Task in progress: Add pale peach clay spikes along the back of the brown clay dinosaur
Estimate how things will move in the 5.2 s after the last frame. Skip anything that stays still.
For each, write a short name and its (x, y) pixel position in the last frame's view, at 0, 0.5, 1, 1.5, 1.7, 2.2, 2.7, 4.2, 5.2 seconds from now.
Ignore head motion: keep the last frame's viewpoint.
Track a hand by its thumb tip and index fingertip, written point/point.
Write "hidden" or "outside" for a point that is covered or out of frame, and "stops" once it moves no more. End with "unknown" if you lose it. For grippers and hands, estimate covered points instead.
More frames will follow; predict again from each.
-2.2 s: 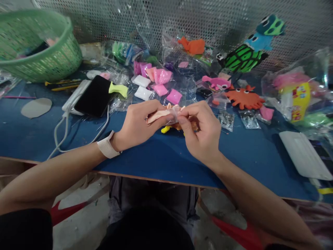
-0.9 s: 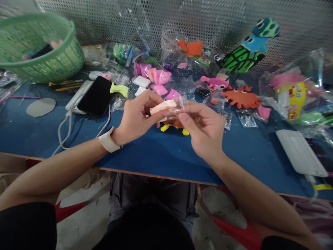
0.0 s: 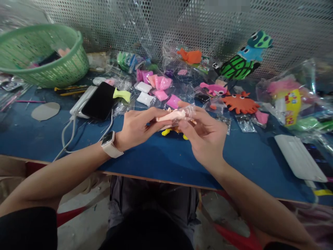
clear bag of pale peach clay: (176, 115) (176, 119) (178, 119) (174, 121) (173, 120) (172, 123) (170, 126) (174, 126) (171, 123)
left hand: (173, 123)/(168, 117) (171, 121)/(170, 117) (174, 126)/(171, 118) (172, 126)/(171, 106) (169, 118)/(169, 105) (168, 117)/(177, 108) (166, 119)/(177, 106) (169, 123)/(183, 112) (164, 119)/(173, 109)
right hand: (179, 122)/(181, 114) (176, 123)/(179, 125) (173, 129)/(176, 119) (166, 135)/(169, 125) (167, 135)/(171, 122) (163, 137)/(168, 124) (160, 137)/(162, 132) (170, 139)/(171, 133) (166, 137)/(167, 128)

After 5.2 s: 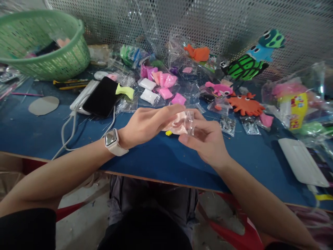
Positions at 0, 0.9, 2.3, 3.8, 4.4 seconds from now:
clear bag of pale peach clay: (180, 124) (183, 121) (185, 119) (162, 86) hidden
small pale peach clay piece: hidden hidden hidden (212, 111) (189, 123)
left hand: (172, 120)/(182, 109) (174, 121)/(182, 116) (180, 117)/(166, 128) (159, 88)/(144, 101) (141, 94)/(144, 97)
right hand: (174, 138)/(175, 129) (173, 133)/(176, 130) (177, 126)/(177, 126) (198, 117)/(206, 106) (191, 122)/(180, 119)

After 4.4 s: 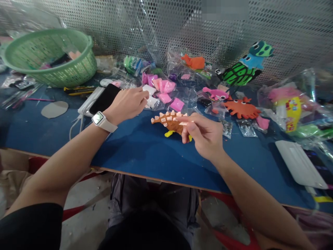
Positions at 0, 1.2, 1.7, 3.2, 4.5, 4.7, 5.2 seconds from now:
small pale peach clay piece: (184, 124) (177, 123) (180, 123) (194, 118) (179, 130) (185, 133) (184, 125)
left hand: (142, 99)/(145, 102) (173, 125)/(180, 120) (177, 125)/(180, 119) (162, 108)/(158, 109) (144, 133)/(140, 131) (143, 126)/(136, 126) (140, 126)/(138, 124)
right hand: (186, 123)/(176, 120) (176, 127)/(175, 122) (177, 127)/(176, 120) (190, 118)/(188, 118) (172, 133)/(173, 126) (171, 135)/(178, 131) (182, 125)/(175, 123)

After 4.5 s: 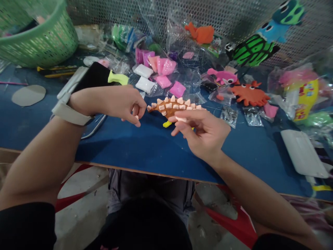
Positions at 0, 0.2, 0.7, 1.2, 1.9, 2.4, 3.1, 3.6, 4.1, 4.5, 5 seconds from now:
small pale peach clay piece: (181, 119) (188, 123) (188, 114) (182, 114) (181, 125) (180, 130) (181, 119) stops
left hand: (140, 123)/(135, 121) (138, 116)/(130, 115) (135, 115)/(132, 112) (175, 112)/(170, 109) (188, 128)/(177, 125) (185, 142)/(177, 132) (188, 128)/(182, 123) (188, 127)/(184, 121) (189, 130)/(184, 122) (190, 128)/(183, 122) (190, 122)/(181, 120)
right hand: (172, 123)/(174, 115) (171, 126)/(179, 122) (185, 113)/(176, 111) (177, 118)/(181, 107) (175, 126)/(176, 118) (176, 126)/(175, 122) (176, 121)/(179, 114) (178, 118)/(180, 114) stops

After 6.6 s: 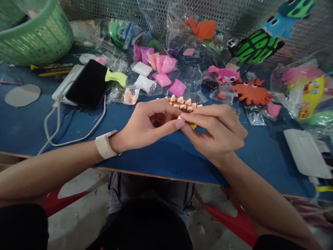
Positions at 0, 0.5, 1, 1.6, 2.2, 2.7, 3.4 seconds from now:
small pale peach clay piece: (181, 118) (181, 118) (182, 118) (181, 120) (182, 123) (183, 127) (182, 127)
left hand: (193, 131)/(185, 122) (192, 130)/(183, 121) (192, 131)/(183, 122) (189, 131)/(184, 122) (190, 135)/(188, 129) (186, 134)/(185, 131) (185, 136)/(182, 131)
right hand: (179, 116)/(179, 116) (180, 115)/(182, 115) (180, 116)/(181, 115) (179, 117)/(180, 116) (180, 120)/(182, 118) (178, 123)/(181, 119) (176, 125)/(178, 121)

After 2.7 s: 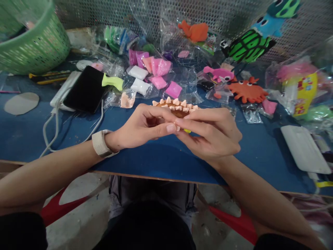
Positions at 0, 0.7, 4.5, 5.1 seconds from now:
small pale peach clay piece: (177, 128) (177, 128) (174, 116) (180, 126)
left hand: (180, 135)/(180, 132) (179, 137)/(177, 132) (181, 122)/(177, 116) (182, 131)/(188, 127)
right hand: (173, 125)/(175, 121) (171, 126)/(173, 123) (198, 110)/(203, 85) (178, 128)/(186, 118)

